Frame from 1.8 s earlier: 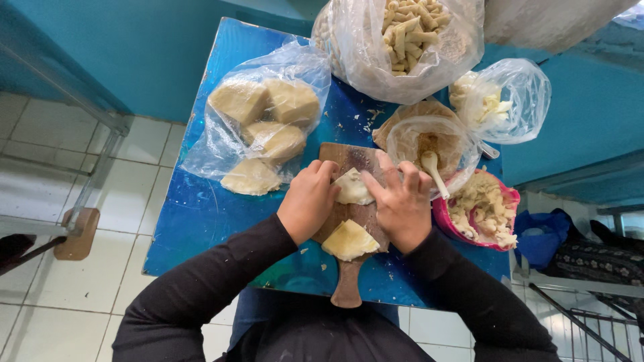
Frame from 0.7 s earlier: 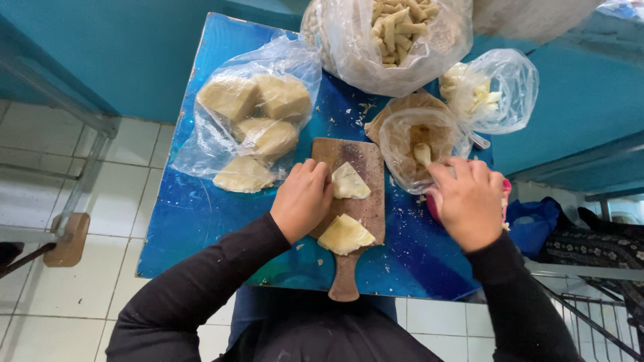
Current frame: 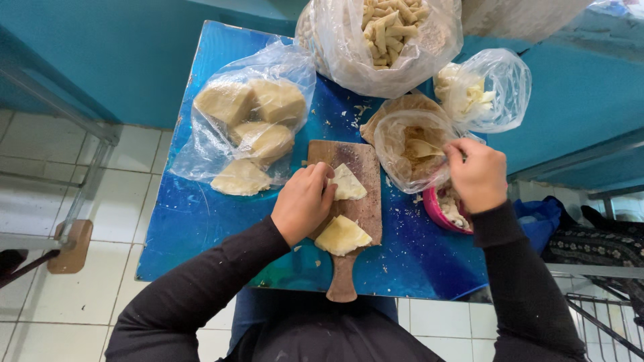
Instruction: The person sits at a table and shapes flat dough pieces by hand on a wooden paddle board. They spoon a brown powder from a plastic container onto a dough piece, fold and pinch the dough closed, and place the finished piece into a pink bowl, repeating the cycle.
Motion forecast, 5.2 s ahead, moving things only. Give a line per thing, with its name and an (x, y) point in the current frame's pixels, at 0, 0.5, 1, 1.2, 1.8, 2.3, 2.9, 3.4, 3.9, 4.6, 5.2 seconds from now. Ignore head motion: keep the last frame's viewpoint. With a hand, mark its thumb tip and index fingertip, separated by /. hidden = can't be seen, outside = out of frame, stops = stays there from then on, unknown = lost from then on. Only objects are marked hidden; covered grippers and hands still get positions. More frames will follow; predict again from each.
white plastic spoon: (431, 151) (410, 165) (357, 191) (392, 167) (428, 162) stops
thin pale dough wrapper: (347, 183) (345, 184) (346, 182) (348, 184) (351, 185) (347, 187) (347, 178) (347, 174) (345, 175) (344, 169) (343, 159)
left hand: (334, 187)/(329, 177) (330, 187)/(328, 174) (332, 186)/(331, 172) (333, 185)/(332, 170) (338, 188)/(344, 168) (337, 195)/(346, 180) (341, 195)/(339, 188) (334, 185)/(336, 182) (333, 178)/(334, 175) (332, 179)/(333, 174) (339, 200)/(334, 191)
right hand: (447, 146)/(448, 144) (444, 164)/(436, 165) (395, 217)/(377, 199) (430, 196)/(418, 182) (367, 191)/(371, 186) (363, 188)/(362, 178) (356, 188)/(356, 185) (354, 186)/(350, 181) (353, 179)/(355, 176) (352, 175)/(351, 170) (350, 167)/(347, 157)

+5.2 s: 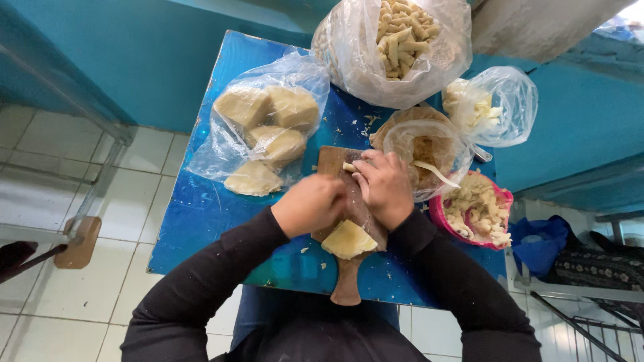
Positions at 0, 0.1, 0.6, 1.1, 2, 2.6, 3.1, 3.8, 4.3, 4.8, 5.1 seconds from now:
thin pale dough wrapper: (351, 167) (353, 167) (432, 32) hidden hidden hidden hidden hidden hidden hidden hidden
small stack of yellow dough wrappers: (348, 240) (350, 242) (365, 220) (360, 185) (350, 241) (353, 241) (349, 239) (351, 182) (322, 159) (329, 156) (350, 171)
thin pale dough wrapper: hidden hidden hidden hidden (335, 175) (350, 185) (354, 187) (350, 186) (347, 185) (347, 185) hidden
thin pale dough wrapper: hidden hidden hidden hidden hidden hidden hidden hidden (388, 163) (343, 189) (347, 199)
left hand: (346, 207)/(341, 199) (349, 227)/(342, 214) (365, 217)/(369, 199) (344, 169)/(362, 165) (323, 168)/(321, 126) (344, 190)/(347, 141) (349, 180)/(350, 164) (353, 191)/(355, 190) (331, 161)/(327, 162) (336, 164)/(332, 150) (337, 175)/(350, 158)
right hand: (357, 175)/(355, 165) (356, 168)/(356, 159) (435, 64)/(459, 27) (365, 187)/(368, 171) (357, 217)/(357, 206) (364, 186)/(366, 168) (356, 231)/(360, 222) (369, 197)/(369, 187) (391, 175)/(390, 171) (346, 208)/(350, 199) (355, 200)/(365, 188)

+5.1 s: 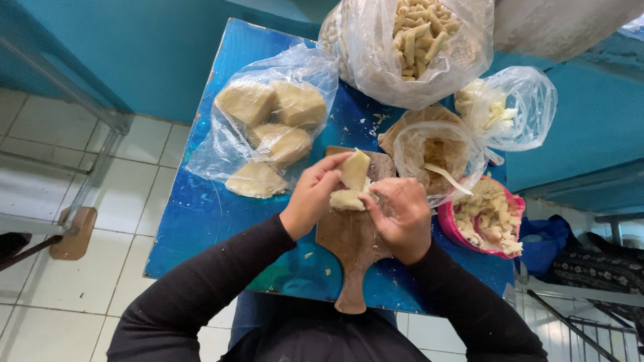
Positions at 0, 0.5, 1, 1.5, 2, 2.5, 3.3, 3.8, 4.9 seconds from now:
small stack of yellow dough wrappers: (354, 169) (357, 174) (358, 175) (343, 171) (326, 159) (339, 172) (353, 196) (351, 204) (351, 204)
thin pale dough wrapper: hidden hidden hidden (382, 175) (350, 190) (351, 198) (354, 209) (355, 216) (355, 216)
left hand: (341, 173)/(354, 155) (357, 190)/(359, 161) (357, 189)/(358, 164) (334, 172)/(338, 141) (333, 156)/(331, 145) (338, 165)/(328, 150) (344, 207)/(345, 179) (252, 175)/(265, 155) (348, 245)/(347, 213)
right hand: (359, 200)/(369, 188) (369, 192)/(367, 181) (367, 191)/(363, 189) (403, 171)/(398, 166) (352, 215)/(353, 208) (346, 220)/(354, 209) (357, 200)/(368, 164) (462, 245)/(476, 205) (473, 252)/(487, 232)

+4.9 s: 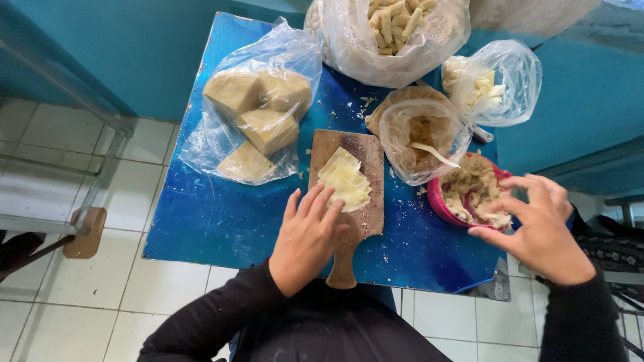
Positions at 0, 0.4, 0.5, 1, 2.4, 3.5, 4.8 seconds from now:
left hand: (344, 231)/(342, 200) (355, 259)/(355, 211) (354, 264)/(351, 215) (339, 231)/(325, 193) unknown
right hand: (470, 234)/(484, 213) (389, 204)/(359, 181) (376, 204)/(348, 183) (387, 203)/(360, 183) (389, 223)/(354, 213) (443, 186)/(445, 169) (443, 139)/(439, 136)

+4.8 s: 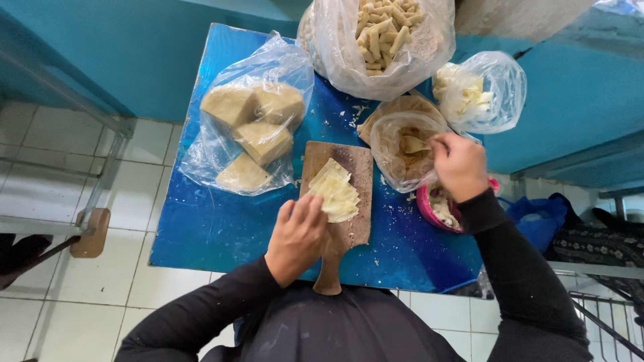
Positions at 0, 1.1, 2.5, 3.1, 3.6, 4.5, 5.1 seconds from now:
white plastic spoon: (419, 147) (354, 204) (434, 166) stops
thin pale dough wrapper: (338, 202) (342, 207) (343, 210) (342, 218) (341, 212) (337, 211) (338, 207)
left hand: (322, 227)/(320, 209) (331, 213)/(325, 196) (334, 219)/(336, 189) (334, 227)/(336, 216) (336, 219)/(334, 217) (331, 221)/(331, 214) (328, 211)/(329, 206)
right hand: (436, 140)/(432, 138) (385, 220)/(373, 208) (356, 217)/(359, 211) (355, 230)/(349, 216) (350, 215)/(354, 211) (348, 217)/(342, 211) (347, 207)/(351, 204)

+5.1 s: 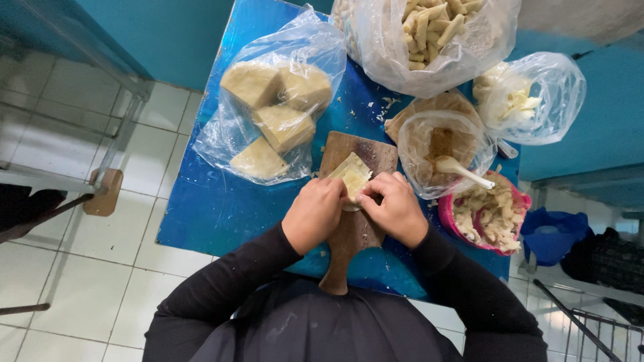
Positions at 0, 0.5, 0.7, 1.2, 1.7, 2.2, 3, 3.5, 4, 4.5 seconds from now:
white plastic spoon: (460, 170) (460, 170) (460, 170) (460, 170) (460, 170) (459, 168) (457, 165) (451, 153) (465, 153) (386, 182)
thin pale dough wrapper: (351, 199) (351, 197) (352, 195) (353, 193) (350, 186) (463, 84) hidden hidden hidden hidden
left hand: (340, 201)/(342, 197) (337, 206)/(341, 199) (335, 203)/(341, 195) (335, 202)/(342, 192) (337, 201)/(333, 194) (341, 201)/(335, 189) (340, 200)/(335, 190) (339, 196)/(333, 192) (340, 193)/(339, 189) (338, 197)/(339, 181)
right hand: (360, 199)/(365, 197) (358, 204)/(359, 198) (360, 197)/(359, 194) (362, 197)/(359, 190) (364, 196)/(352, 177) (452, 99)/(458, 99) (469, 173)/(473, 159) (467, 154)/(469, 149) (500, 148)/(493, 151) (421, 179)/(414, 177)

